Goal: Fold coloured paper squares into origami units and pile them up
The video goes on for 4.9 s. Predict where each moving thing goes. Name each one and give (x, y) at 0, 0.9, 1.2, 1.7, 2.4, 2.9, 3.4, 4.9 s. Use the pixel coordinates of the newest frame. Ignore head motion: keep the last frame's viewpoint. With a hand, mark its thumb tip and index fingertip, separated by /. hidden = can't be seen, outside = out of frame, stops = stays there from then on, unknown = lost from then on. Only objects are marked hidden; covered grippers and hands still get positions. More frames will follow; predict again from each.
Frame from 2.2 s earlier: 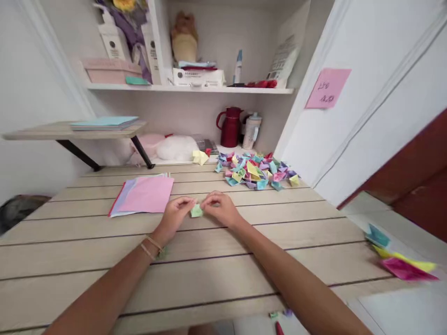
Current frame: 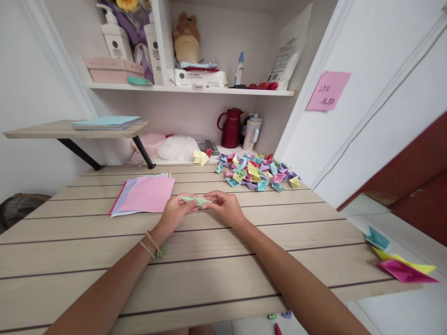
light green origami paper: (198, 201) (273, 181) hidden hidden hidden hidden hidden hidden
pink paper square: (149, 194) (147, 192) (147, 192) (149, 188) (196, 190) (202, 190) (199, 187) (195, 187)
left hand: (197, 202)/(196, 198) (174, 206)/(172, 194) (165, 208)/(168, 199) (164, 199)/(165, 201) unknown
right hand: (204, 207)/(204, 199) (267, 178)/(274, 171) (247, 180)/(251, 170) (218, 197)/(214, 185) (207, 208)/(209, 182) (218, 193)/(218, 196) (214, 195)/(210, 186) (206, 204)/(207, 201)

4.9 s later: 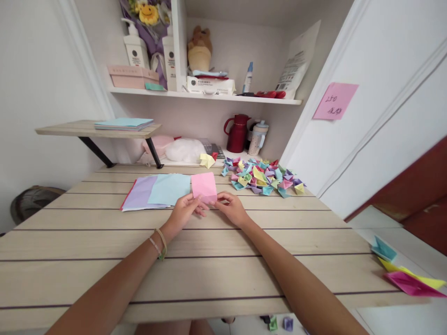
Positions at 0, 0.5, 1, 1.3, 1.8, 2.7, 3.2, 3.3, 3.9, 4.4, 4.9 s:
pink paper square: (204, 187) (207, 191) (208, 196) (210, 197) (211, 199) (211, 210) (210, 206) (211, 205) (206, 202) stops
left hand: (204, 198)/(205, 201) (206, 205)/(206, 193) (204, 201)/(201, 197) (203, 201)/(203, 199) (202, 201)/(203, 200) (203, 203)/(204, 199) (202, 201)/(202, 199) (204, 203)/(203, 200) (206, 210)/(203, 196) (204, 203)/(202, 202) (204, 205)/(201, 200)

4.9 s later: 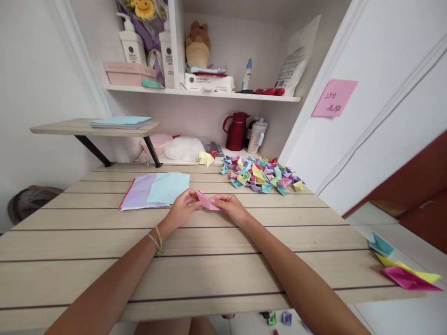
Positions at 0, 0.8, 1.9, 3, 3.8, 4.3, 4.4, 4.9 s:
left hand: (203, 203)/(200, 198) (202, 202)/(200, 197) (197, 195)/(204, 195) (208, 207)/(210, 203) (210, 207)/(210, 202) (201, 201)/(203, 197) stops

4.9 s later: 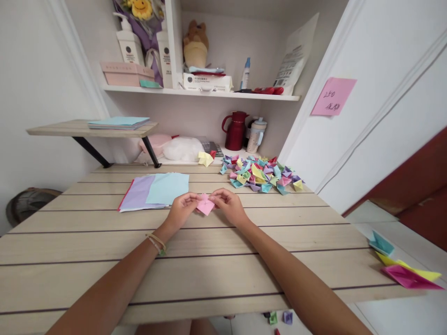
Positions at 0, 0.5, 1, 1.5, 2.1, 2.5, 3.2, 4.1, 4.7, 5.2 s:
pink paper square: (205, 205) (203, 199) (203, 201) (209, 201) (206, 205) (204, 207) (201, 208) (200, 203) (202, 195) (281, 180)
left hand: (200, 202)/(201, 200) (202, 204)/(200, 202) (203, 203)/(205, 199) (206, 204)/(208, 198) (205, 205)/(203, 201) (205, 206)/(209, 205) (200, 199)/(201, 202) (202, 201)/(198, 203) (199, 197)/(191, 185) (184, 202)/(182, 197)
right hand: (211, 201)/(211, 198) (210, 203)/(206, 200) (207, 206)/(203, 199) (215, 203)/(209, 198) (209, 203)/(208, 198) (210, 206)/(209, 205) (205, 209)/(205, 209) (203, 211)/(203, 201) (212, 200)/(210, 198) (270, 178)/(284, 173)

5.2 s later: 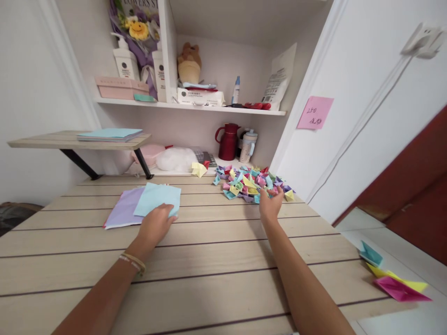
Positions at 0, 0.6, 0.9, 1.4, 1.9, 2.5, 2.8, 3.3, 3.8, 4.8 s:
light blue paper square: (159, 198) (160, 198) (179, 197) (200, 199) (197, 199) (193, 201) (191, 200) (192, 203) (193, 201) (191, 206)
left hand: (176, 216)/(175, 210) (176, 216)/(177, 218) (186, 219)/(191, 218) (191, 217)/(181, 195) (184, 207)/(174, 205) (195, 218)/(194, 211) (193, 215)/(191, 212) (195, 217)/(192, 211) (196, 219)/(193, 211) (196, 217)/(180, 199)
right hand: (262, 189)/(276, 185) (208, 219)/(202, 208) (204, 225)/(203, 200) (214, 210)/(211, 203) (216, 205)/(215, 193) (205, 217)/(203, 211) (205, 215)/(206, 214) (206, 213)/(209, 215) (206, 214)/(210, 216) (202, 217)/(205, 213)

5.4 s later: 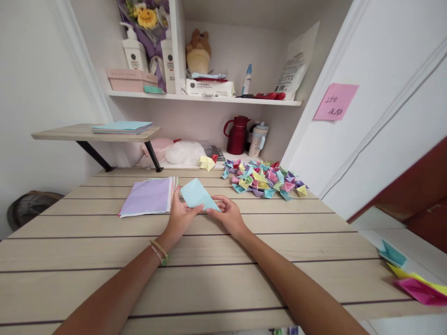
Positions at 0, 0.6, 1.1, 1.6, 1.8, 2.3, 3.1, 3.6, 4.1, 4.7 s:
light blue paper square: (198, 195) (194, 194) (200, 191) (206, 195) (206, 194) (207, 196) (206, 198) (204, 198) (203, 195) (206, 201)
left hand: (203, 205)/(181, 185) (202, 203)/(189, 190) (198, 201)/(201, 199) (205, 209)/(204, 196) (203, 206)/(203, 199) (205, 208)/(202, 198) (209, 212)/(208, 212) (208, 211)/(209, 211) (204, 208)/(204, 208) (199, 205)/(200, 205)
right hand: (210, 212)/(212, 200) (211, 207)/(214, 205) (215, 205)/(217, 198) (215, 209)/(212, 204) (217, 204)/(216, 203) (216, 202)/(218, 206) (216, 204)/(218, 194) (215, 206)/(220, 192) (224, 198)/(224, 193) (216, 204)/(212, 208)

